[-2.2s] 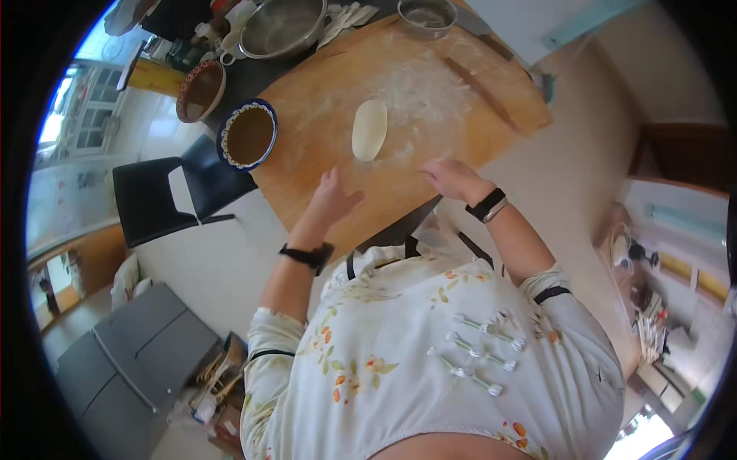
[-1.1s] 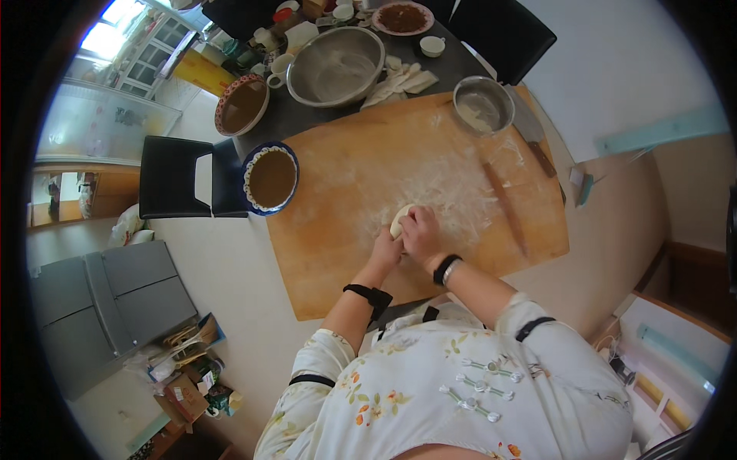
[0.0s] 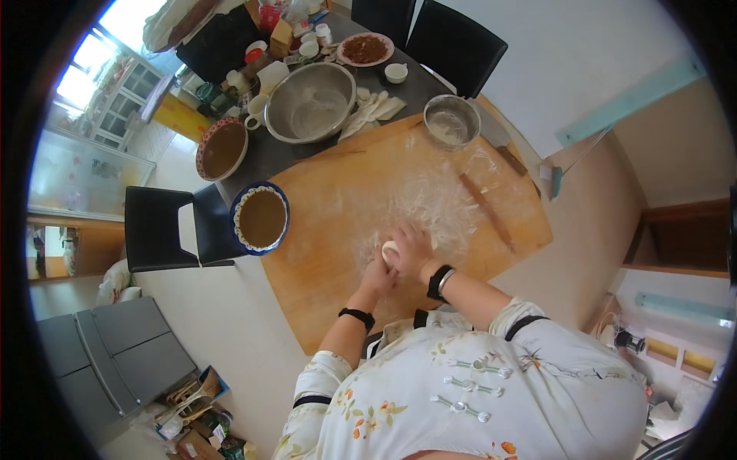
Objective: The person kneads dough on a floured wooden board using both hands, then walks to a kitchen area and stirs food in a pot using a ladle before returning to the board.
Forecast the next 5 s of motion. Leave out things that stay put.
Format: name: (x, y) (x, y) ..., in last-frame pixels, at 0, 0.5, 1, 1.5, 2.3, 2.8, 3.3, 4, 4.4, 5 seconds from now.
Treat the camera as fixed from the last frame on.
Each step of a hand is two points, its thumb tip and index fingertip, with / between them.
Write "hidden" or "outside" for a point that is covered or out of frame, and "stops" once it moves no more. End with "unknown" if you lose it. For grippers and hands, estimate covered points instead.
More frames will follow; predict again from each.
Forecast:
lump of white dough: (391, 251) (398, 250) (406, 245) (408, 236) (404, 249) (407, 265) (410, 277) (413, 272) (414, 241) (408, 268)
left hand: (395, 263)/(383, 247) (403, 264)/(387, 244) (394, 251)/(376, 237) (402, 250)/(380, 234) (408, 268)/(394, 258) (411, 270)/(399, 252) (413, 275)/(406, 257) (407, 278)/(400, 259) (407, 248)/(390, 242) (401, 265)/(401, 257)
right hand: (388, 243)/(391, 234) (389, 236)/(394, 236) (381, 222)/(386, 223) (382, 226)/(383, 222) (401, 241)/(407, 238) (404, 246)/(406, 244) (403, 266)/(408, 265) (400, 269)/(398, 261) (410, 207)/(407, 204) (405, 249)/(407, 244)

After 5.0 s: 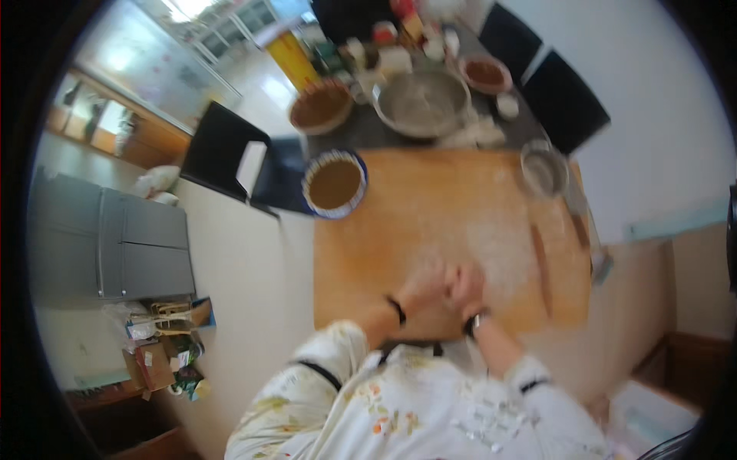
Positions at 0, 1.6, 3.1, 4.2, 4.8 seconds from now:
lump of white dough: (449, 287) (421, 264) (389, 268) (389, 268) (417, 273)
wooden rolling pin: (541, 269) (541, 269) (570, 222) stops
left hand: (443, 283)/(446, 276) (416, 276)/(406, 262) (395, 294)/(379, 253) (396, 293)/(379, 254) (409, 265)/(394, 245)
right hand: (453, 270)/(456, 267) (510, 273)/(526, 254) (549, 244)/(563, 231) (540, 270)/(561, 255) (558, 288)/(554, 278)

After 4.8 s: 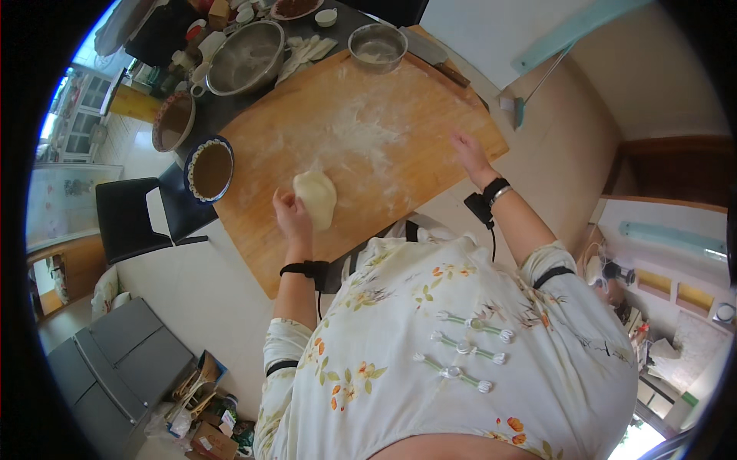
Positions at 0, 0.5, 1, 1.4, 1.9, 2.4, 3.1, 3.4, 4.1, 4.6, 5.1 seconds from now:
lump of white dough: (316, 198) (343, 169) (356, 163) (358, 162) (357, 168) (360, 158) (344, 153) (367, 166) (358, 174) (358, 167) (357, 160)
left hand: (303, 195)/(283, 188) (337, 162)/(330, 162) (353, 161)/(336, 159) (352, 162)/(333, 158) (346, 178)/(328, 178) (371, 176)/(340, 165) (344, 169)/(326, 158) (373, 170)/(351, 146) (374, 181)/(361, 167) (382, 191)/(370, 171) (371, 177)/(353, 160)
right hand: (451, 135)/(444, 130) (424, 55)/(415, 57) (416, 117)/(409, 125) (416, 125)/(409, 121) (365, 66)/(355, 64) (361, 63)/(360, 69) (350, 131)/(344, 133) (357, 156)/(353, 153) (364, 177)/(362, 173) (369, 169)/(365, 166) (354, 146)/(354, 146)

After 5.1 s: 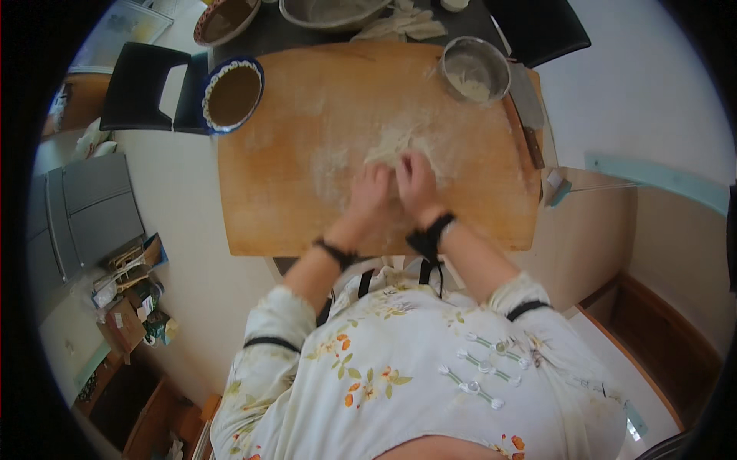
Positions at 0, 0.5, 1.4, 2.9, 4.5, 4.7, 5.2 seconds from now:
lump of white dough: (394, 175) (398, 156) (395, 180) (398, 204) (389, 193) (382, 183) (388, 168)
left hand: (396, 198)/(391, 170) (399, 173)/(386, 155) (393, 161)/(387, 149) (397, 192)/(397, 171) (376, 185)/(380, 168) (378, 169)/(378, 149) (384, 173)/(385, 154)
right hand: (400, 162)/(401, 160) (399, 140)/(399, 135) (398, 140)/(403, 138) (395, 173)/(394, 168) (379, 176)/(379, 170) (387, 144)/(389, 142) (390, 149)/(393, 147)

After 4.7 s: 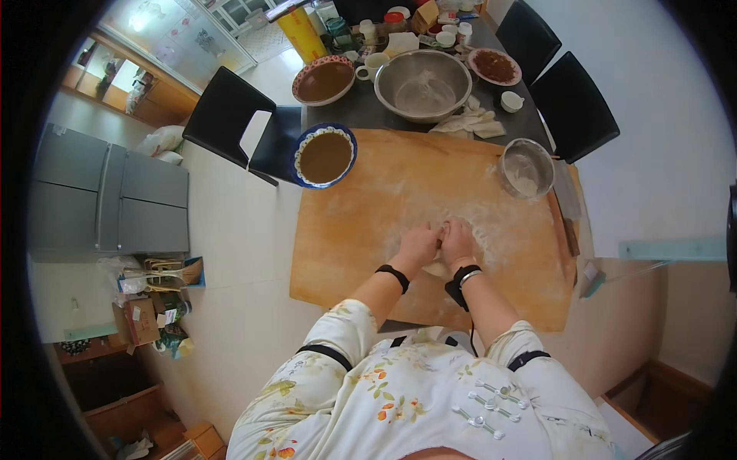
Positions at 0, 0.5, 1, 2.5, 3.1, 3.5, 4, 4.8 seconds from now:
lump of white dough: (438, 262) (445, 250) (448, 269) (447, 265) (443, 275) (447, 288) (441, 282) (440, 265)
left hand: (436, 250)/(438, 233) (441, 254)/(443, 237) (433, 261)/(433, 241) (445, 262)/(436, 247) (440, 270)/(442, 249) (446, 296)/(440, 275) (443, 305)/(444, 275) (443, 276)/(434, 258)
right hand: (446, 228)/(447, 227) (448, 233)/(451, 232) (438, 241)/(440, 240) (452, 249)/(455, 240) (447, 247)/(448, 245) (441, 280)/(445, 280) (444, 276)/(444, 273) (438, 259)/(445, 252)

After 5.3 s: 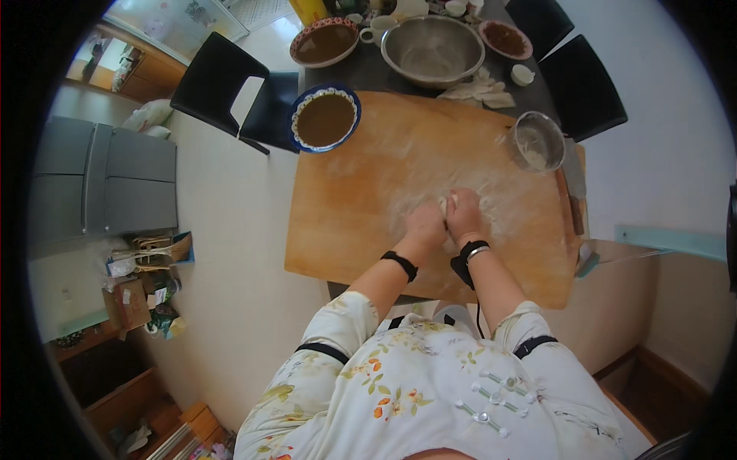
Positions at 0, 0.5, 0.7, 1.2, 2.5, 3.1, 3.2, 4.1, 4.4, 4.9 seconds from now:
lump of white dough: (446, 212) (457, 226) (459, 240) (458, 220) (442, 251) (455, 248) (455, 238) (448, 253) (454, 239) (455, 237)
left hand: (443, 230)/(439, 213) (453, 223)/(451, 207) (458, 242)/(456, 229) (461, 237)/(454, 210) (438, 236)/(437, 224) (451, 237)/(453, 215) (451, 227)/(451, 204) (450, 274)/(448, 245) (456, 227)/(449, 198) (454, 238)/(442, 223)
right hand: (449, 199)/(454, 196) (457, 201)/(460, 201) (461, 222)/(461, 222) (456, 199)/(457, 203) (444, 224)/(446, 217) (457, 215)/(459, 213) (458, 201)/(461, 201) (450, 249)/(450, 244) (450, 195)/(450, 192) (462, 220)/(469, 206)

